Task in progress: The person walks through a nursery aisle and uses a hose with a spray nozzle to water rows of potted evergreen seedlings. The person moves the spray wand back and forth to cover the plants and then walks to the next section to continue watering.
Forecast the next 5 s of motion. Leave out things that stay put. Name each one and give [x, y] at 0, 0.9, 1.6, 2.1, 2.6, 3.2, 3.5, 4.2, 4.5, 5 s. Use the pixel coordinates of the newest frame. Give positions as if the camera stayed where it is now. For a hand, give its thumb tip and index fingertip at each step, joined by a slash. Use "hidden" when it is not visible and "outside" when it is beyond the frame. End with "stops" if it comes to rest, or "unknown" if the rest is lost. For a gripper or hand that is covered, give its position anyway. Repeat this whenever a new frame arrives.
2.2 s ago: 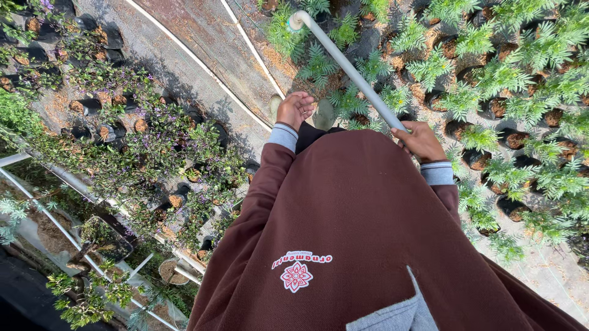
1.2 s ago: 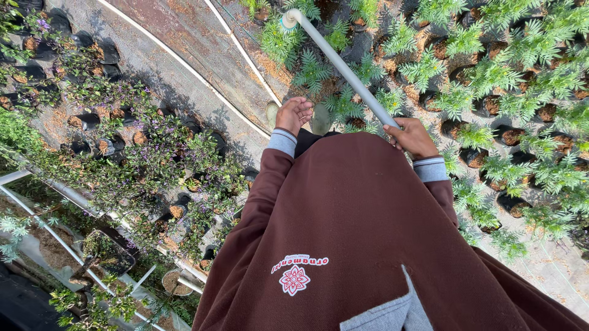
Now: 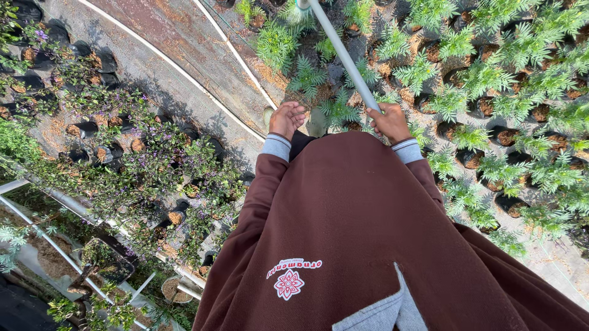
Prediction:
grey spray wand on hose: [342, 53] [346, 54] [371, 45] [373, 46] [373, 47] [374, 48] [381, 43] [400, 32] [400, 32] [407, 39]
left hand: [289, 105]/[296, 104] [289, 107]/[295, 104] [286, 107]/[293, 105] [287, 107]/[294, 105] [288, 107]/[295, 106] [288, 108]/[294, 107] [285, 109]/[293, 107] [273, 111]/[282, 109] [275, 110]/[282, 108] [281, 104]/[287, 103]
right hand: [369, 110]/[368, 109] [370, 110]/[370, 108] [381, 90]/[380, 91] [381, 91]/[380, 93] [380, 91]/[379, 92] [381, 91]/[380, 92] [383, 80]/[380, 85] [395, 50]/[393, 55] [397, 51]/[394, 56] [403, 55]/[400, 59]

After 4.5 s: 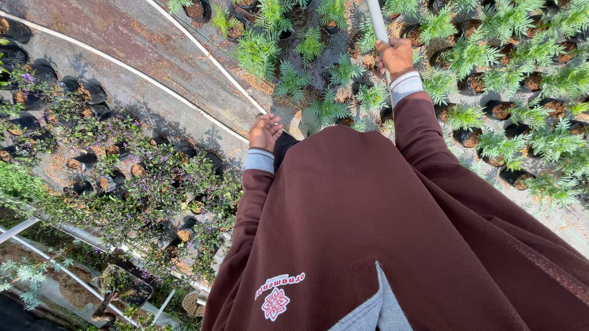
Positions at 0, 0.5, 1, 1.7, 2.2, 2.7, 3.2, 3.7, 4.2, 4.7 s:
grey spray wand on hose: [378, 22] [386, 28] [393, 29] [393, 6] outside outside outside outside outside outside
left hand: [265, 118]/[272, 116] [270, 112]/[275, 110] [291, 86]/[297, 85] [293, 69]/[298, 69] [297, 58]/[303, 58] [313, 28]/[319, 28] [326, 12]/[332, 14] [324, 10]/[331, 12] stops
right hand: [378, 41]/[375, 47] [384, 45]/[382, 49] [394, 52]/[391, 54] [394, 47]/[390, 49] [406, 33]/[402, 38] [413, 36]/[410, 40] [416, 34]/[414, 36] [424, 11]/[419, 19] [429, 3]/[424, 9] [429, 1]/[423, 7]

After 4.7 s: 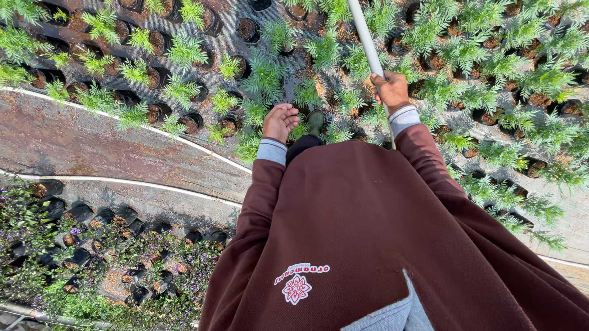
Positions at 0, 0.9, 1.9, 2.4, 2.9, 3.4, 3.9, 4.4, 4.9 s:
grey spray wand on hose: [366, 39] [363, 30] [372, 26] [373, 26] [377, 26] [399, 25] stops
right hand: [374, 75]/[371, 79] [370, 68]/[369, 73] [373, 56]/[371, 58] [374, 56]/[372, 57] [377, 57]/[375, 60] [396, 53]/[393, 58] [397, 54]/[395, 56] [398, 54]/[395, 57] [397, 62]/[395, 66]

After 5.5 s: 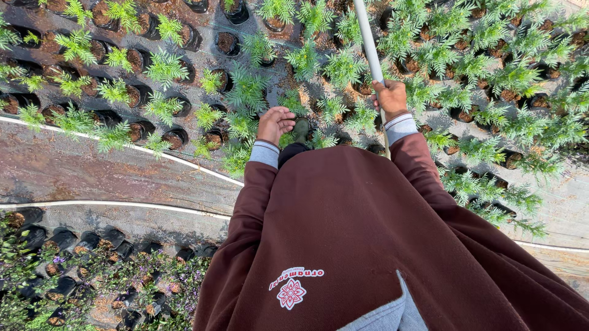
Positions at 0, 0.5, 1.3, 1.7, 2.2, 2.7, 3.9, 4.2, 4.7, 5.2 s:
grey spray wand on hose: [369, 42] [369, 42] [369, 43] [363, 54] [348, 58] [351, 58] [355, 93] [367, 103] [380, 113] [378, 115]
left hand: [279, 111]/[287, 110] [279, 111]/[286, 110] [279, 109]/[285, 109] [278, 108]/[285, 109] [277, 109]/[284, 108] [276, 110]/[283, 110] [305, 135]/[307, 135] [307, 150]/[312, 149] [302, 161]/[308, 159] [304, 167]/[310, 166]
right hand: [374, 82]/[372, 85] [374, 82]/[372, 86] [376, 85]/[373, 90] [375, 109]/[374, 114] [365, 115]/[364, 118] [366, 114]/[364, 116] [374, 146]/[373, 152] [382, 150]/[382, 157] [389, 153]/[387, 157] [388, 154]/[385, 156]

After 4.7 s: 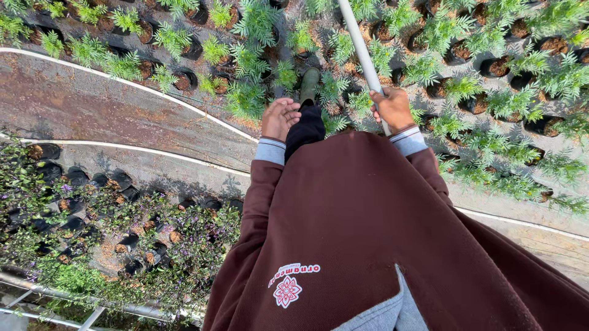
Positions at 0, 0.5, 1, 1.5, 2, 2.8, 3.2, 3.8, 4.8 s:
grey spray wand on hose: [361, 47] [359, 49] [355, 60] [346, 73] [349, 77] [347, 82] [340, 92] [337, 95] [351, 99]
left hand: [282, 102]/[289, 101] [285, 110]/[291, 109] [289, 117]/[296, 116] [296, 121]/[302, 120] [295, 127]/[300, 125] [287, 134]/[293, 132] [283, 141]/[289, 139] [284, 144]/[290, 140] [285, 154]/[291, 152]
right hand: [371, 92]/[370, 99] [369, 93]/[368, 98] [369, 105]/[368, 110] [370, 122]/[369, 125] [371, 121]/[370, 124] [372, 127]/[372, 131] [382, 139]/[383, 140] [383, 141]/[384, 145] [377, 132]/[376, 134]

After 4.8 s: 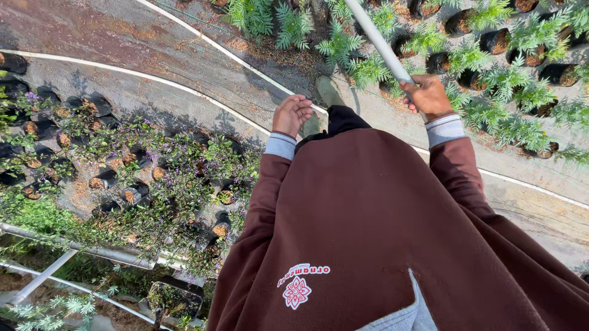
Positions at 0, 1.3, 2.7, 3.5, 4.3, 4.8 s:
grey spray wand on hose: [379, 41] [351, 70] [371, 76] [411, 95] [422, 102] [411, 83]
left hand: [295, 100]/[302, 98] [290, 105]/[297, 103] [296, 104]/[303, 103] [301, 106]/[308, 105] [312, 105]/[320, 105] [297, 118]/[301, 114]
right hand: [402, 83]/[398, 86] [386, 126]/[386, 128] [406, 126]/[406, 128] [441, 151]/[441, 153] [457, 159]/[454, 162] [463, 153]/[459, 151]

